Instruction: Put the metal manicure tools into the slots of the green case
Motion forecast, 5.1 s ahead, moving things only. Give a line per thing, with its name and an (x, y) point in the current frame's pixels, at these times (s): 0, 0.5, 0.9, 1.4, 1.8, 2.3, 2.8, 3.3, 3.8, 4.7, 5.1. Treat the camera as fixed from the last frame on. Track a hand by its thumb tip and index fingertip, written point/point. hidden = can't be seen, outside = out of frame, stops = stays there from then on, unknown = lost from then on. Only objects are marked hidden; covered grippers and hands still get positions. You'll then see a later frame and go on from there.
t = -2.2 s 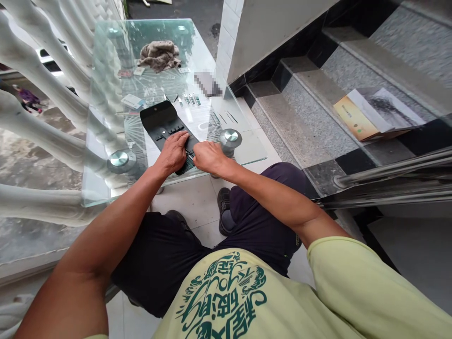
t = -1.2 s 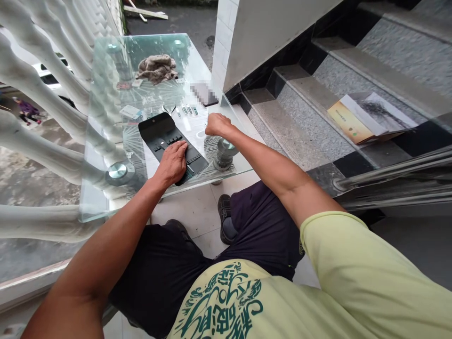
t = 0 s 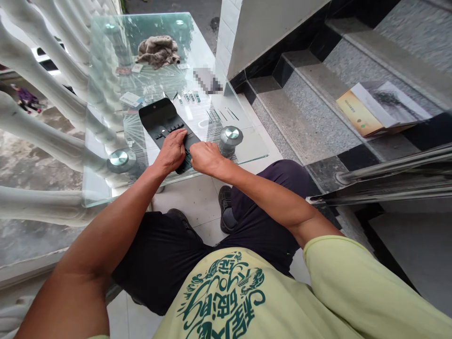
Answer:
slim metal manicure tool: (189, 155) (207, 149) (204, 116) hidden hidden hidden hidden hidden hidden hidden hidden
slim dark-tipped manicure tool: hidden hidden hidden hidden (188, 158) (188, 157) (205, 146) (198, 117) (199, 118) (201, 120) hidden
left hand: (181, 143)/(190, 133) (184, 141)/(191, 133) (186, 142)/(190, 134) (180, 140)/(188, 132) (175, 136)/(184, 129) (177, 136)/(185, 130) (180, 136)/(186, 132) (182, 138)/(187, 134) (183, 138)/(188, 134) (185, 139)/(189, 135) (170, 131)/(177, 124)
right hand: (193, 162)/(191, 154) (213, 157)/(214, 159) (208, 128)/(209, 127) (211, 136)/(210, 139) (194, 160)/(194, 160) (195, 161)/(193, 158) (208, 153)/(210, 152) (203, 127)/(204, 125) unknown

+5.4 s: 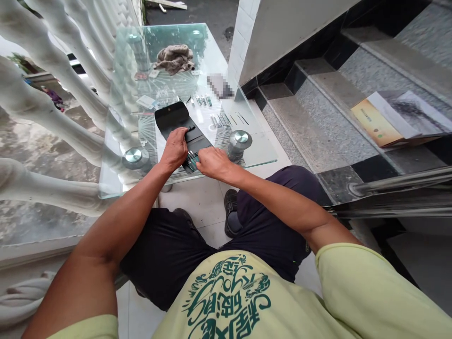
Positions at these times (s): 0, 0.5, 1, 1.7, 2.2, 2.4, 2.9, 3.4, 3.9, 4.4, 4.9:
slim steel manicure tool: (195, 160) (197, 160) (195, 158) (211, 128) (209, 122) hidden hidden hidden hidden hidden hidden
slim silver manicure tool: hidden hidden hidden hidden hidden hidden (194, 160) (193, 160) (193, 161) (210, 163) (202, 124)
right hand: (199, 163)/(199, 162) (201, 162)/(200, 160) (200, 165)/(198, 158) (215, 140)/(215, 139) (213, 126)/(212, 124) (211, 135)/(211, 134) (199, 162)/(199, 160) (199, 161)/(199, 158) (198, 166)/(197, 158) (213, 165)/(215, 167) (206, 130)/(208, 127)

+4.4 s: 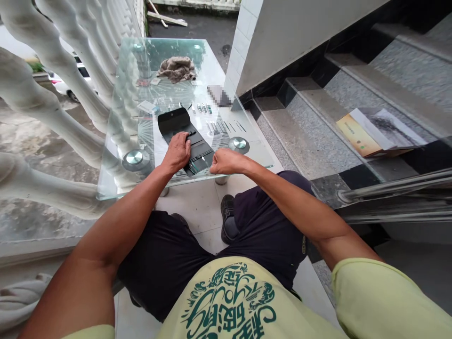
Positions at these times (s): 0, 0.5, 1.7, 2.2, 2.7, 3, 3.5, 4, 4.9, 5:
slim silver manicure tool: (210, 167) (203, 130) hidden hidden hidden hidden hidden hidden hidden hidden
metal cuticle pusher: hidden hidden (192, 168) (199, 168) (199, 173) (206, 167) (202, 129) (206, 130) (211, 130) (211, 130)
left hand: (189, 142)/(192, 135) (188, 143)/(191, 136) (185, 140)/(190, 135) (187, 141)/(191, 135) (188, 142)/(191, 135) (186, 145)/(192, 135) (183, 150)/(191, 138) (183, 149)/(191, 137) (175, 149)/(181, 136) (175, 148)/(181, 136)
right hand: (213, 169)/(215, 170) (207, 136)/(208, 132) (198, 174)/(197, 166) (205, 171)/(209, 176) (201, 175)/(207, 180) (202, 175)/(213, 173) (195, 136)/(202, 130) (205, 137)/(205, 142) (190, 179)/(190, 177) (190, 178)/(190, 176)

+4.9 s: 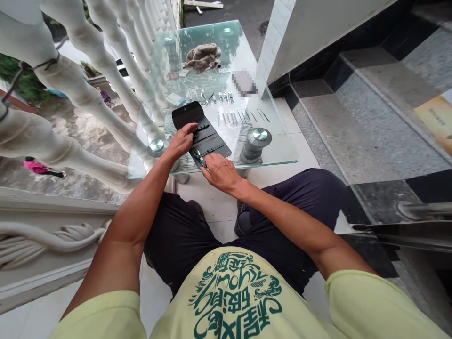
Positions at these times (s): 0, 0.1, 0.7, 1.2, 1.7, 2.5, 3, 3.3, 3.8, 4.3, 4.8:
flat silver manicure tool: (201, 160) (201, 160) (202, 157) (203, 161) (210, 183) (217, 204) (216, 206) (219, 204) (242, 196) (213, 116) (218, 119)
left hand: (193, 138)/(200, 125) (193, 137)/(200, 125) (195, 137)/(202, 127) (195, 136)/(202, 127) (197, 137)/(203, 127) (202, 139)/(205, 128) (202, 140)/(207, 128) (202, 139)/(204, 126) (199, 145)/(204, 128) (198, 143)/(203, 128) (196, 142)/(203, 129)
right hand: (203, 167)/(205, 166) (204, 167)/(205, 165) (207, 173)/(201, 164) (206, 174)/(199, 168) (216, 174)/(207, 176) (226, 201)/(223, 203) (222, 204)/(220, 205) (225, 207)/(221, 208) (244, 206)/(245, 204) (210, 121)/(214, 114) (222, 119)/(219, 121)

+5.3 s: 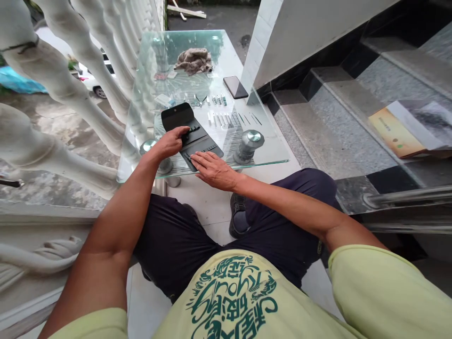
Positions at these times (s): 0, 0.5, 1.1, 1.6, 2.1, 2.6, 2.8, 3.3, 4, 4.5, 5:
dark green manicure case: (190, 137) (191, 136) (190, 136) (188, 135) (187, 136) (188, 139) (188, 139) (185, 140) (187, 142) stops
green-handled metal manicure tool: (191, 162) (192, 163) (187, 157) (181, 150) (181, 143) (201, 117) stops
small metal nail clipper: hidden hidden hidden hidden hidden hidden hidden (203, 144) (183, 142) (180, 146) (184, 144)
left hand: (183, 143)/(192, 131) (184, 142)/(193, 131) (183, 124)/(188, 129) (173, 108)/(179, 122) (161, 106)/(171, 121) (172, 121)/(173, 127) (162, 118)/(165, 121) (160, 123)/(158, 119) (164, 124)/(165, 128) (161, 124)/(163, 129) (161, 126)/(161, 130)
right hand: (196, 174)/(188, 166) (195, 167)/(196, 168) (188, 157)/(192, 157) (184, 152)/(183, 150) (179, 144)/(180, 149) (203, 117)/(202, 115) (198, 116)/(201, 112) (207, 153)/(204, 150) (188, 158)/(182, 152) (187, 162)/(180, 155) (190, 157)/(185, 153)

